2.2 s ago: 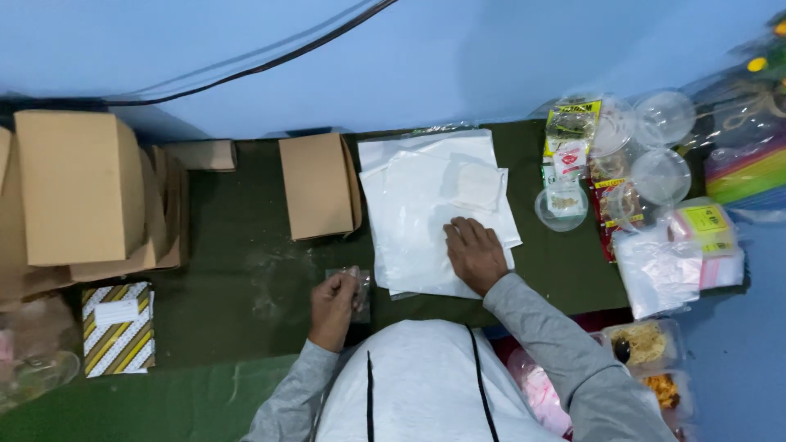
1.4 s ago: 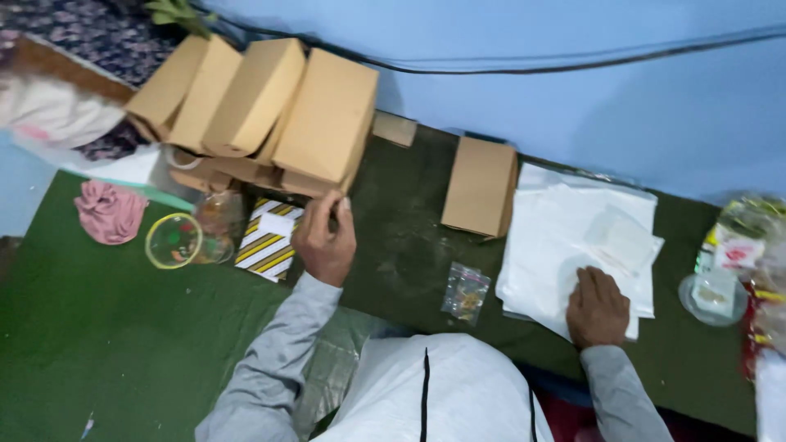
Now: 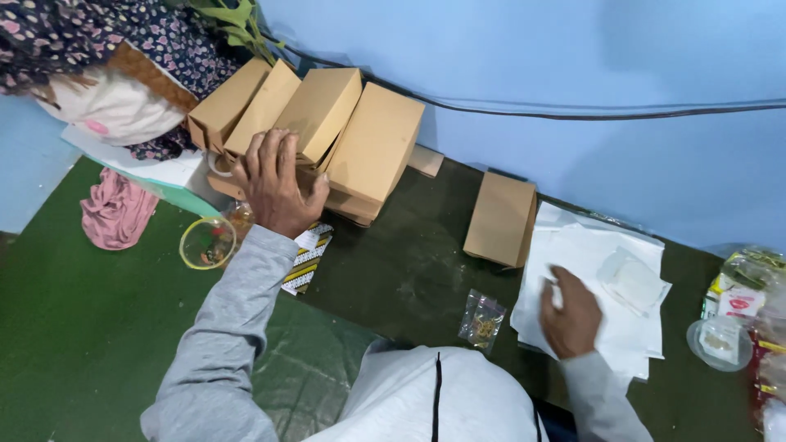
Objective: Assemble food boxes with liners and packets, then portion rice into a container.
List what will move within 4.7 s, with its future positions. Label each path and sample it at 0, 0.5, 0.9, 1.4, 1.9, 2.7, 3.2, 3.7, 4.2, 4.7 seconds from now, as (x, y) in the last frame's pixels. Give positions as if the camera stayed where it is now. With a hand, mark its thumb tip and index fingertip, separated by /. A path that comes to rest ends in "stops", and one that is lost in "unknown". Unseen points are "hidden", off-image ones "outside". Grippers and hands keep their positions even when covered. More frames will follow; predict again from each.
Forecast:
brown cardboard food box: (376, 142) (376, 142) (370, 144) (378, 145) (387, 162) (477, 266) (547, 295) (583, 303) (601, 315) (618, 315)
left hand: (324, 175)/(295, 137) (369, 211)/(354, 200) (399, 231)/(397, 220) (392, 228)/(394, 206) (384, 233)/(378, 232) (445, 265)/(466, 279) (514, 297)/(516, 279) (554, 317)/(537, 281) (562, 372)/(558, 310) (576, 367)/(590, 310)
right hand: (547, 282)/(551, 267) (394, 160)/(417, 161) (387, 154)/(407, 153) (398, 148)/(411, 153) (408, 157)/(417, 167) (497, 276)/(503, 270) (550, 318)/(564, 320) (584, 320)/(592, 325) (608, 323)/(605, 322) (602, 326)/(594, 302)

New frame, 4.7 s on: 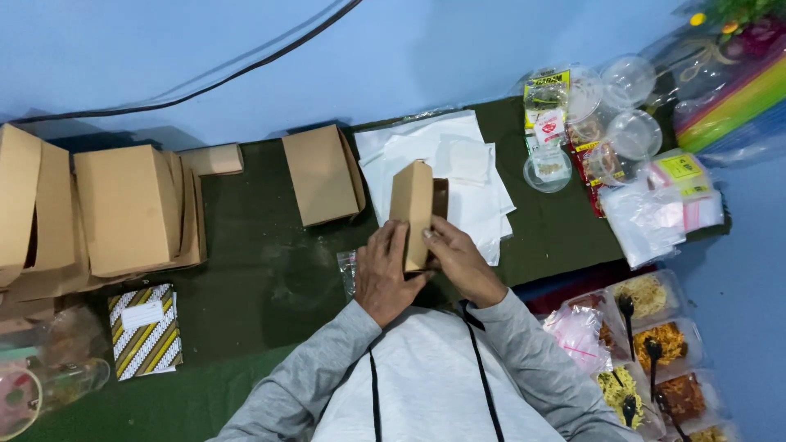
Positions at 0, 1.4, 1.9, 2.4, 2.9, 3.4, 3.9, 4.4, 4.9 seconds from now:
brown cardboard food box: (418, 215) (387, 228) stops
white folded paper liner: (468, 160) (468, 160) (468, 160) (465, 165) (463, 162) (454, 160) (456, 157) (460, 156) (493, 145)
left hand: (428, 271)/(406, 220) (360, 260)/(342, 249) (359, 265)/(348, 257) (356, 270)/(350, 267) stops
right hand: (420, 229)/(411, 209) (440, 235)/(445, 220) (450, 219)/(450, 212) (473, 153)/(493, 159) (459, 152)/(488, 136) (432, 173)/(470, 150) (449, 173)/(469, 147) (457, 170)/(470, 150) (495, 148)/(506, 145)

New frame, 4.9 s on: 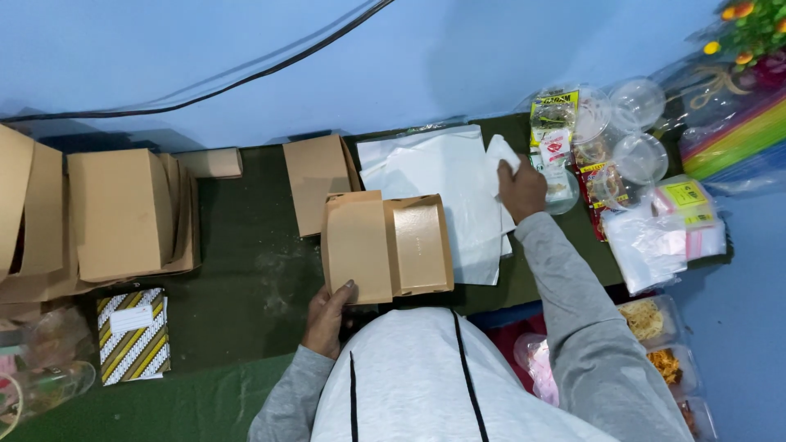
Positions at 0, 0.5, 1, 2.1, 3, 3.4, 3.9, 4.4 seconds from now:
brown cardboard food box: (387, 246) (387, 245) (388, 245) (387, 245) (387, 230) stops
white folded paper liner: (500, 160) (484, 178) (413, 222) (408, 220) (412, 212) stops
left hand: (354, 278)/(350, 277) (353, 279)/(349, 278) (360, 277)/(358, 274) (359, 288)/(354, 274) (335, 257)/(322, 255) (310, 262)/(322, 265) (325, 283)/(323, 275) (354, 298)/(343, 302)
right hand: (502, 162)/(514, 160) (493, 172)/(492, 169) (416, 233)/(416, 223) (419, 241)/(413, 214) (446, 221)/(451, 213) (440, 228)/(450, 217) (429, 256)/(427, 244) (389, 302)/(394, 300)

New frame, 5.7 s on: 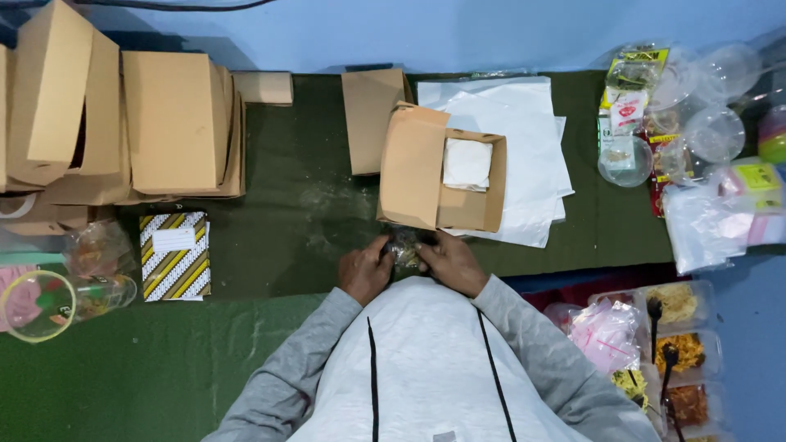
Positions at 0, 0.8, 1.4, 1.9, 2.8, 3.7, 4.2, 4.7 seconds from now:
clear packet of yellowish food: (407, 254) (408, 256) (468, 200) (456, 203) stops
clear packet of orange food: hidden hidden (398, 249) (398, 249) (398, 249) (395, 253) (395, 260) (429, 262)
left hand: (392, 255)/(390, 242) (388, 255)/(388, 242) (384, 253)/(389, 246) (383, 253)/(386, 247) (383, 252)/(385, 244) (385, 253)/(383, 240) (386, 254)/(389, 250) (422, 261)/(427, 254)
right hand: (414, 244)/(417, 247) (426, 253)/(422, 246) (474, 195)/(471, 199) (467, 203)/(472, 209) (429, 256)/(433, 253) (403, 236)/(414, 246) (404, 257)/(404, 248) (442, 261)/(430, 235)

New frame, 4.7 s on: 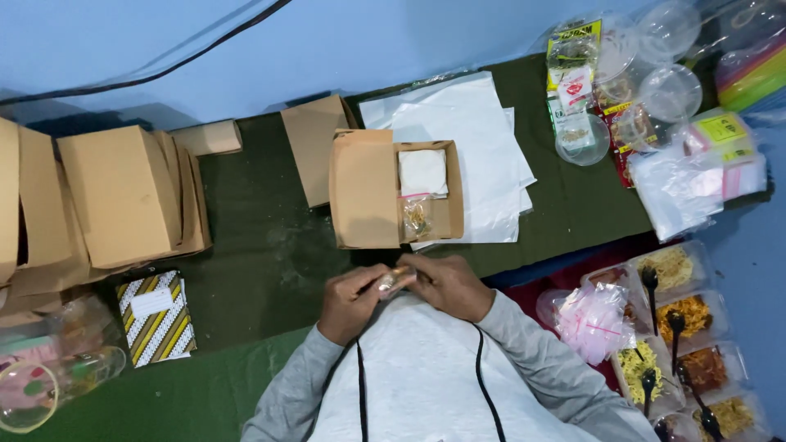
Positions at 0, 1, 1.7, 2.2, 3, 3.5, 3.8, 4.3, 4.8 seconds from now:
clear packet of orange food: (395, 281) (433, 218) stops
left hand: (388, 281)/(392, 273) (378, 259)/(381, 252) (338, 250)/(336, 239) (342, 245)/(322, 237) (383, 247)/(362, 226) (383, 240)/(379, 229) (390, 229)/(392, 233) (386, 233)/(388, 228) (393, 242)/(383, 231)
right hand: (408, 277)/(392, 254) (447, 212)/(439, 206) (448, 208)/(448, 203) (457, 194)/(463, 175) (457, 197)/(463, 185) (418, 135)/(411, 118) (391, 132)/(382, 121) (393, 130)/(384, 127) (405, 129)/(394, 123)

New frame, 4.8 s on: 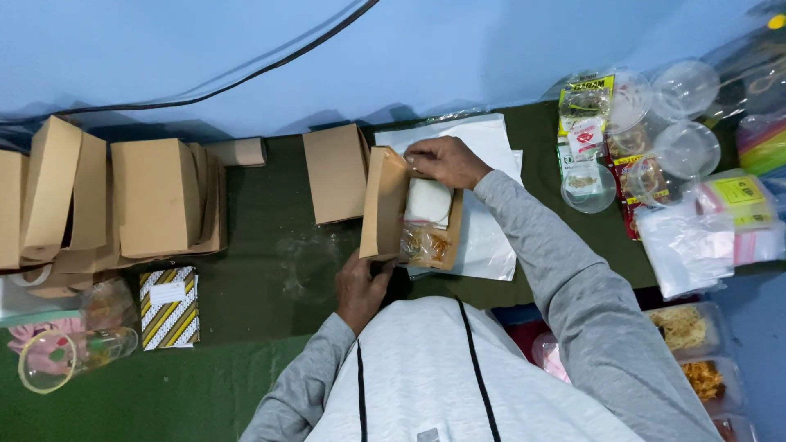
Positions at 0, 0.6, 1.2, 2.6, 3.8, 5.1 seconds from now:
right hand: (411, 160)/(402, 154) (412, 140)/(408, 159) (412, 157)/(410, 162) (426, 158)/(424, 167) (418, 157)/(413, 166) (422, 152)/(410, 150)

